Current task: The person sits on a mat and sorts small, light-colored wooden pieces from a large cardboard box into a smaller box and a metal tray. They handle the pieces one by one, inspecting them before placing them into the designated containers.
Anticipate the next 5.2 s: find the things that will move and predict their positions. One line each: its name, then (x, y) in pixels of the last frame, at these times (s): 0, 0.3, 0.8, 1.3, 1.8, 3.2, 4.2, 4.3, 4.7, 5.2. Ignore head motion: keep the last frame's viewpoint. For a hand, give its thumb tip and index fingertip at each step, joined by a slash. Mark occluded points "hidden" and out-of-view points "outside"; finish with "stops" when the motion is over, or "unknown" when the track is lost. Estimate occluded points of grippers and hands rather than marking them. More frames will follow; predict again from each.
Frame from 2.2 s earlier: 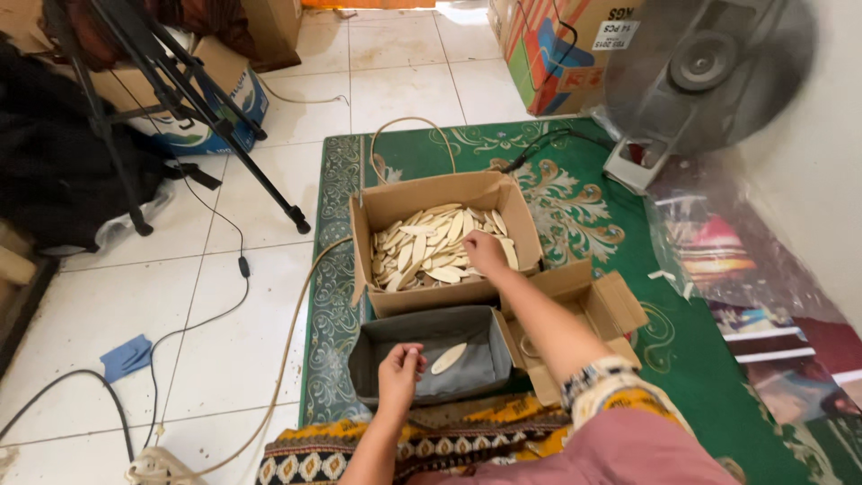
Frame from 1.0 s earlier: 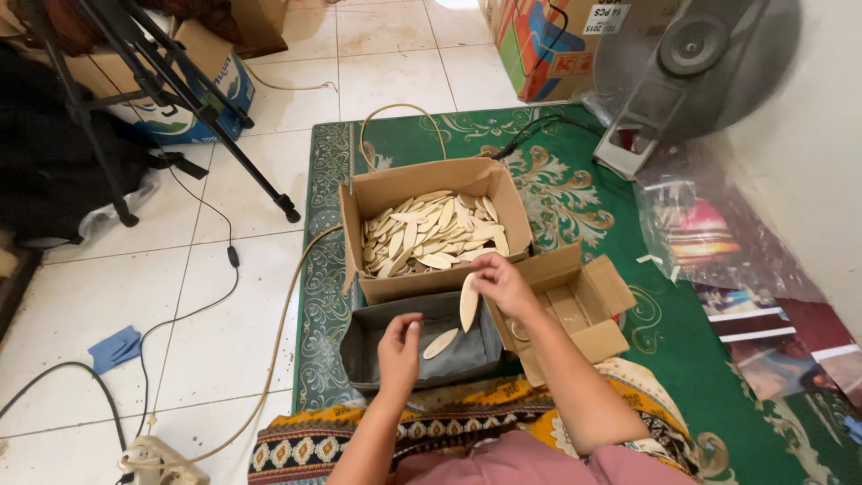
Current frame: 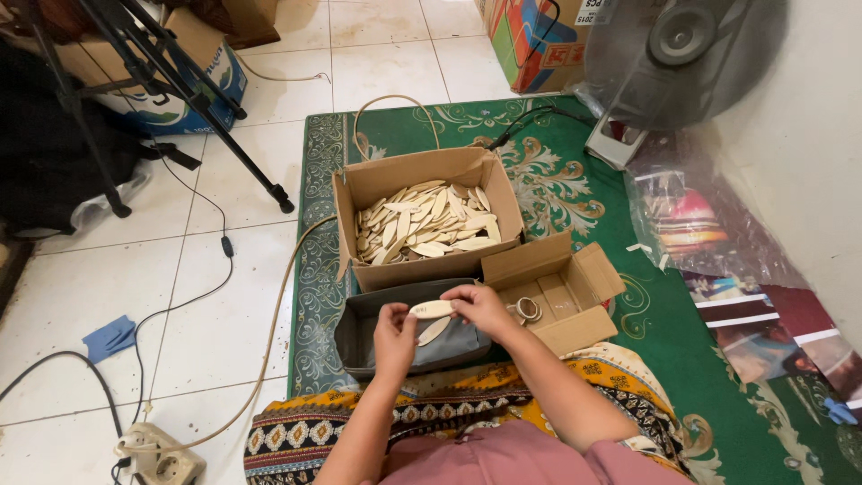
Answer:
flat oval wooden piece: hidden hidden hidden hidden (445, 221) (442, 329) (440, 350) stops
left hand: (412, 316)/(407, 309) (407, 323)/(409, 316) (406, 320)/(411, 318) (404, 292)/(412, 289) (429, 215)/(422, 201) (431, 333)/(428, 329) (465, 256)/(458, 238) (454, 257)/(452, 246) (444, 259)/(443, 256) (458, 233)/(460, 230)
right hand: (453, 303)/(443, 297) (443, 317)/(431, 311) (458, 214)/(451, 214) (461, 228)/(458, 232) (448, 228)/(441, 207) (457, 323)/(447, 317) (474, 230)/(468, 230) (476, 234)/(474, 238) (466, 229)/(468, 211) (492, 228)/(496, 215)

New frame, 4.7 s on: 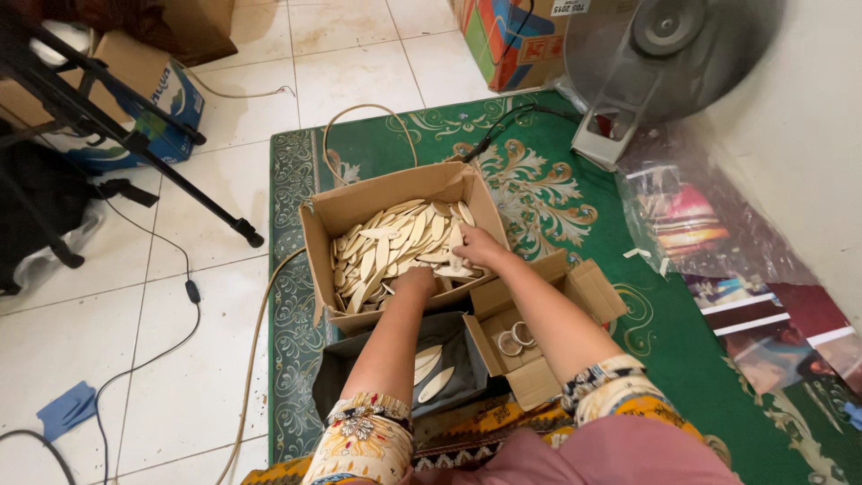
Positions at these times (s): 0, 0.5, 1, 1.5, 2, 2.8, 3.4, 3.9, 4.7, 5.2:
flat oval wooden piece: (455, 242) (465, 259) (453, 312) (440, 350) (425, 372) (429, 380) stops
round wooden piece with pale rim: hidden hidden hidden hidden hidden hidden (437, 229) (443, 309) (452, 356) (445, 356)
left hand: (432, 285)/(430, 279) (443, 263)/(446, 257) (431, 324)/(429, 307) (418, 357)/(417, 344) (403, 376)/(407, 370) (392, 327)/(398, 312) (388, 330)/(398, 324) (415, 314)/(419, 302) (433, 336)/(432, 327) (426, 342)/(427, 335)
right hand: (453, 250)/(453, 230) (480, 252)/(483, 237) (484, 298)/(475, 292) (466, 340)/(459, 331) (444, 361)/(436, 360) (442, 208)/(434, 199) (449, 223)/(443, 215) (458, 301)/(457, 284) (449, 329)/(444, 323) (457, 337)/(451, 323)

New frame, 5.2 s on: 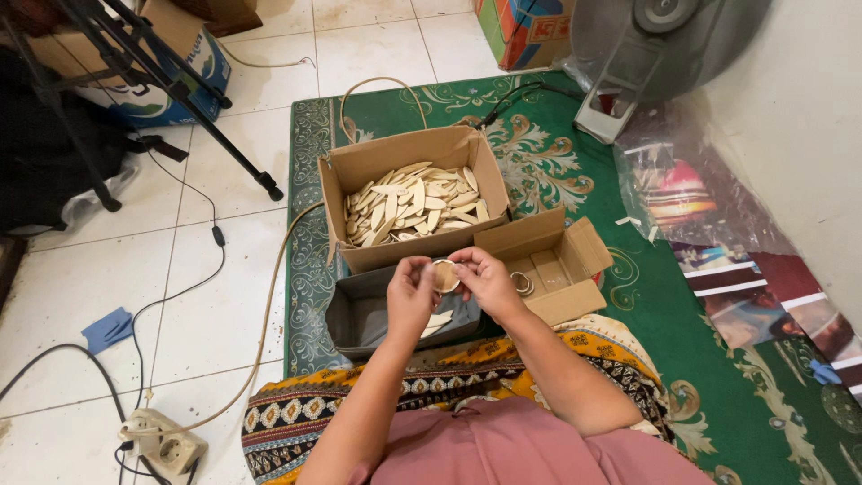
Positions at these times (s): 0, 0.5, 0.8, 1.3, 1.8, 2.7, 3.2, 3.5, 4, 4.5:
dark gray tray: (400, 310) (400, 310) (400, 310) (400, 310) (400, 310) (400, 310) (400, 310) (400, 309) (404, 337) (404, 337)
small open cardboard box: (539, 269) (539, 269) (539, 269) (539, 269) (539, 269) (539, 269) (539, 269) (539, 269) (539, 269) (532, 299)
round wooden piece with pale rim: (444, 276) (457, 283) (504, 277) (495, 301) stops
flat oval wooden piece: hidden hidden hidden hidden hidden (445, 240) (444, 264) (439, 277) (436, 272) (444, 260)
left hand: (429, 269)/(430, 263) (439, 291)/(432, 281) (445, 327)/(440, 314) (438, 280)/(438, 282) (409, 224)/(412, 227) (426, 242)/(428, 239) (415, 266)/(427, 265) (411, 279)/(421, 278) (405, 273)/(417, 272) (413, 261)/(425, 260)
right hand: (457, 268)/(452, 256) (463, 287)/(458, 263) (510, 281)/(504, 268) (468, 208)/(465, 205) (429, 206)/(422, 205) (456, 248)/(453, 233) (464, 273)/(466, 248) (452, 343)/(454, 330) (489, 337)/(490, 324) (507, 352)/(515, 342)

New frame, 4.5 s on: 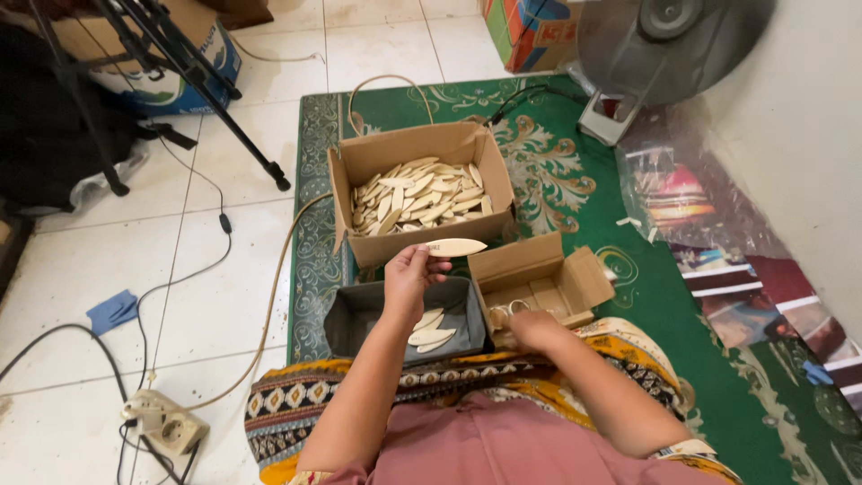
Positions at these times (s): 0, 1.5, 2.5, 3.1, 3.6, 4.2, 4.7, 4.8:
flat oval wooden piece: (454, 248) (463, 239) (425, 334) (430, 318) (430, 318) hidden hidden hidden
flat oval wooden piece: hidden hidden hidden hidden (451, 242) (473, 263) (471, 275) (469, 279)
left hand: (424, 249)/(435, 248) (436, 243)/(440, 241) (427, 249)/(426, 252) (422, 234)/(423, 232) (439, 247)/(435, 236) (452, 272)/(450, 260) (448, 283)/(450, 273) (445, 287)/(447, 275)
right hand: (509, 345)/(518, 336) (492, 229)/(485, 218) (434, 324)/(426, 323) (445, 265)/(437, 262) (464, 246)/(471, 228) (496, 255)/(491, 250) (497, 268)/(487, 260) (493, 276)/(484, 265)

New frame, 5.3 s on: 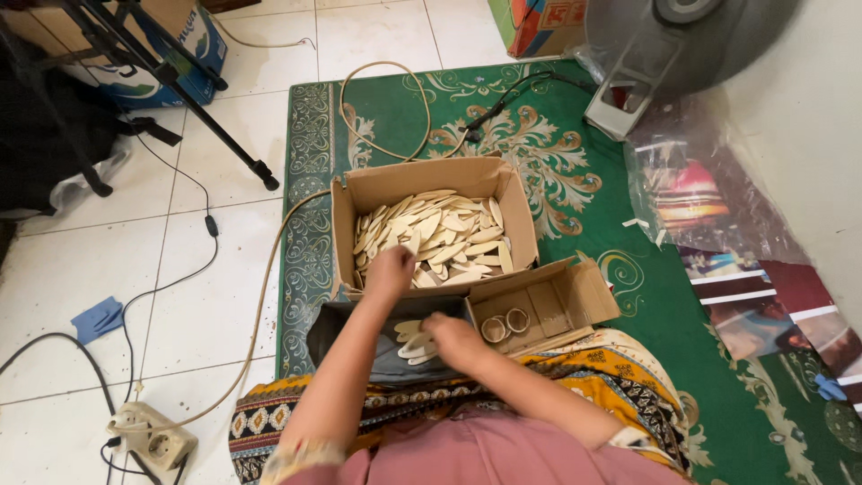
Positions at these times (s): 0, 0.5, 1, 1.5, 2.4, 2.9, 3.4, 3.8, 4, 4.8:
flat oval wooden piece: hidden (423, 225) (452, 283) (475, 264) (471, 270) (475, 258) (437, 317) (429, 338) (438, 341) (438, 341)
left hand: (415, 260)/(412, 260) (415, 242)/(410, 229) (439, 291)/(439, 282) (434, 355)/(436, 350) (456, 419)/(438, 403) (445, 270)/(450, 261) (421, 325)/(419, 322) (412, 344)/(414, 337) (410, 338)/(413, 330) (423, 280)/(426, 275)
right hand: (431, 335)/(422, 333) (427, 345)/(421, 340) (482, 255)/(476, 242) (498, 261)/(499, 244) (493, 265)/(494, 254) (505, 253)/(505, 240) (460, 314)/(459, 306) (441, 320)/(439, 319) (480, 237)/(474, 232) (488, 214)/(489, 211)

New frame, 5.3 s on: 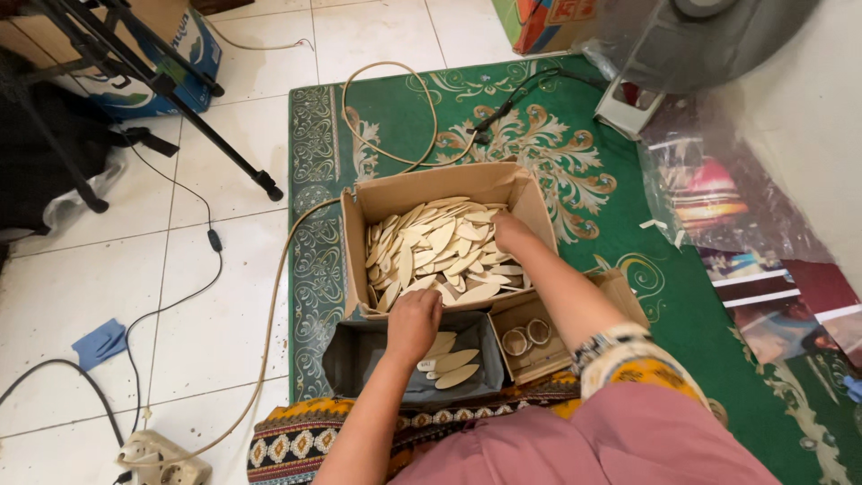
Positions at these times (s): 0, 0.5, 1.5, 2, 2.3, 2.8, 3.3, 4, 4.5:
flat oval wooden piece: hidden (498, 255) (472, 316) (437, 352) (456, 369) stops
flat oval wooden piece: hidden hidden hidden hidden hidden hidden (469, 261) (471, 290) (475, 292)
left hand: (440, 301)/(440, 299) (446, 282)/(451, 287) (459, 328)/(456, 317) (420, 359)/(416, 355) (423, 347)/(422, 347) (419, 335)/(429, 332) (432, 329)/(441, 325) (447, 291)/(448, 287) (447, 309)/(445, 290)
right hand: (501, 234)/(493, 223) (504, 259)/(510, 244) (497, 308)/(500, 303) (460, 349)/(452, 346) (449, 316)/(445, 315) (471, 248)/(462, 236) (487, 269)/(484, 256) (499, 291)/(487, 277) (508, 287)/(505, 270)

